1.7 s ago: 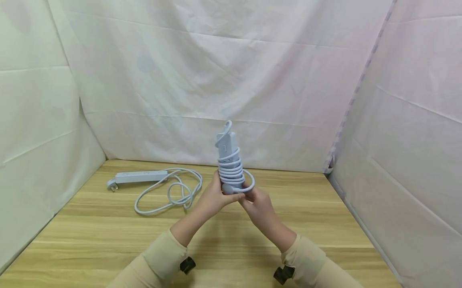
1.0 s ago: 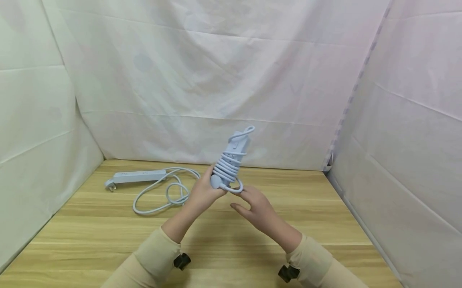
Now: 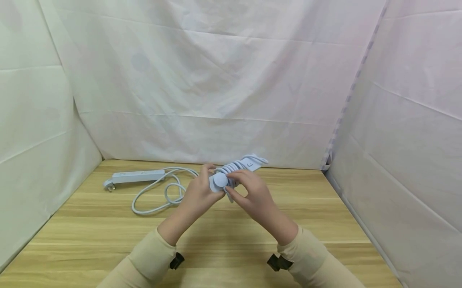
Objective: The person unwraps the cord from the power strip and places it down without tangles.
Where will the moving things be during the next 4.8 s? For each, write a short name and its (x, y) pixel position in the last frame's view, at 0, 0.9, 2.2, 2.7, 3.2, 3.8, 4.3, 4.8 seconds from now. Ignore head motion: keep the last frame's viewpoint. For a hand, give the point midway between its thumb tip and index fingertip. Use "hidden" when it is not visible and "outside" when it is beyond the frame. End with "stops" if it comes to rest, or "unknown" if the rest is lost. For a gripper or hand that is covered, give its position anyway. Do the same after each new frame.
white power strip with cord: (234, 171) (226, 187) (228, 189) (227, 189) (227, 185) (222, 175) stops
left hand: (221, 180) (226, 189) (228, 193) (227, 193) (220, 192) (210, 183) stops
right hand: (227, 184) (223, 188) (228, 193) (228, 193) (233, 189) (241, 193) (241, 200) (238, 203)

